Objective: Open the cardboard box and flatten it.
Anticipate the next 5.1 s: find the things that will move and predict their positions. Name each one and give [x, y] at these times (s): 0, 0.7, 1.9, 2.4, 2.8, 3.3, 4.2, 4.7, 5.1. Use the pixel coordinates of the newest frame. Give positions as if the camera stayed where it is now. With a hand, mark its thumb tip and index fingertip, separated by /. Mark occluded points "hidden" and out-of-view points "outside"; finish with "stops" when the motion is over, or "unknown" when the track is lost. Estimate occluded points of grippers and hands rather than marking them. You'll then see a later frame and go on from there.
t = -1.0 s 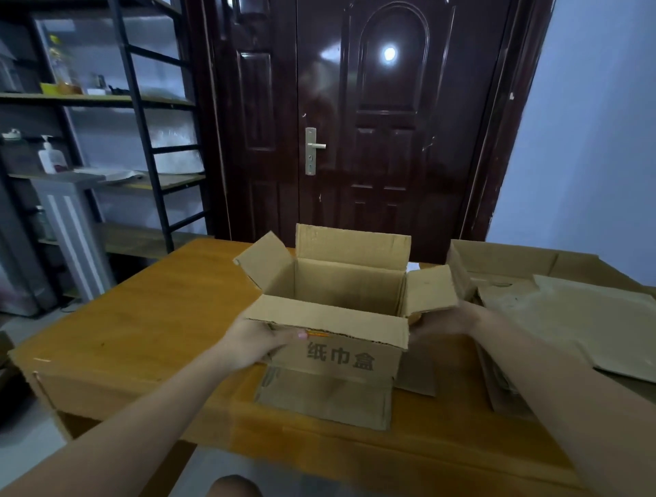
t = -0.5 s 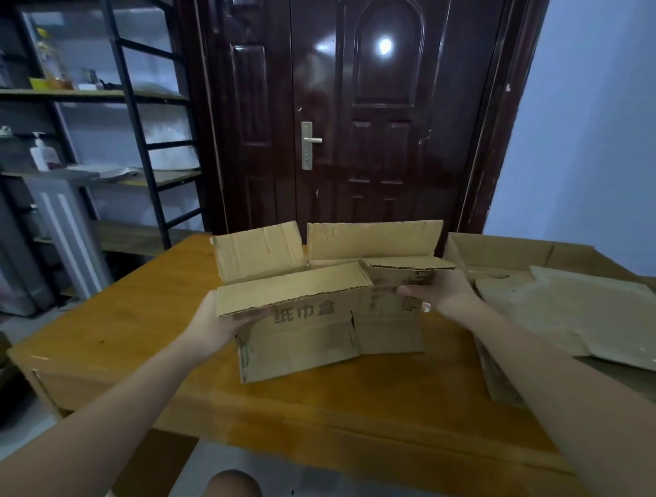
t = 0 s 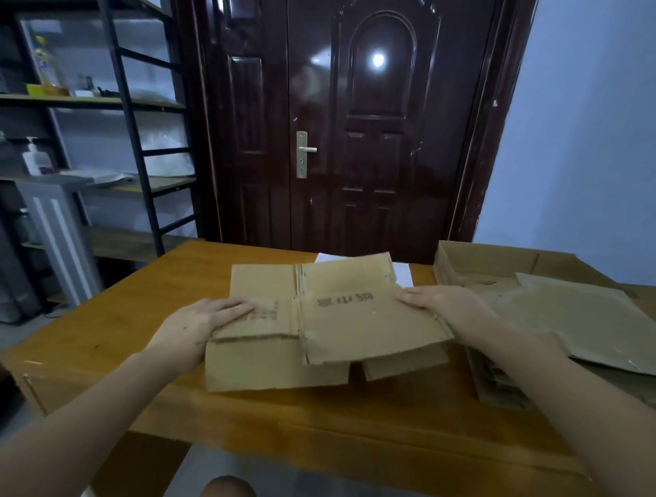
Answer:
brown cardboard box with Chinese print: [323, 321] [318, 355] [322, 351] [321, 352] [319, 350] [328, 348] [573, 297] [567, 336] [570, 347]
left hand: [224, 336]/[255, 300] [266, 338]/[261, 337] [316, 338]/[301, 311] [310, 332]/[300, 311] [258, 335]/[230, 325] [265, 319]/[252, 307] [503, 286]/[459, 250] [521, 326]/[489, 295] [583, 357]/[526, 311]
right hand: [410, 324]/[393, 303] [366, 353]/[368, 334] [329, 340]/[352, 311] [329, 338]/[353, 310] [330, 339]/[353, 311] [375, 346]/[395, 320] [644, 302]/outside [605, 335]/[621, 333] [594, 356]/[609, 337]

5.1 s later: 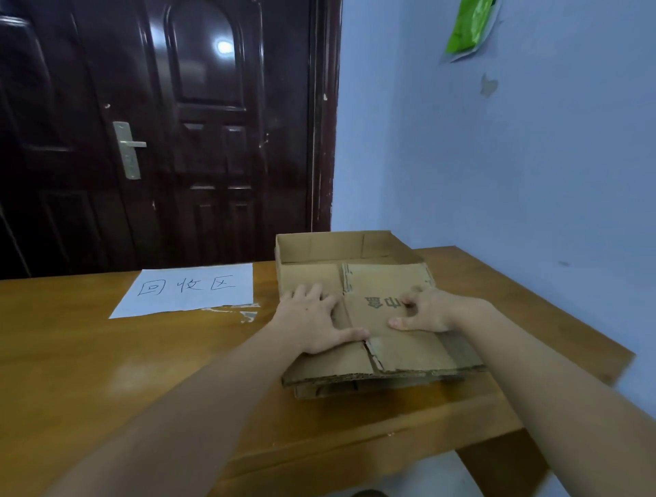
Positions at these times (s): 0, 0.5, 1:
right hand: [386, 322]/[403, 300] [373, 310]/[392, 289] [371, 312]/[386, 288]

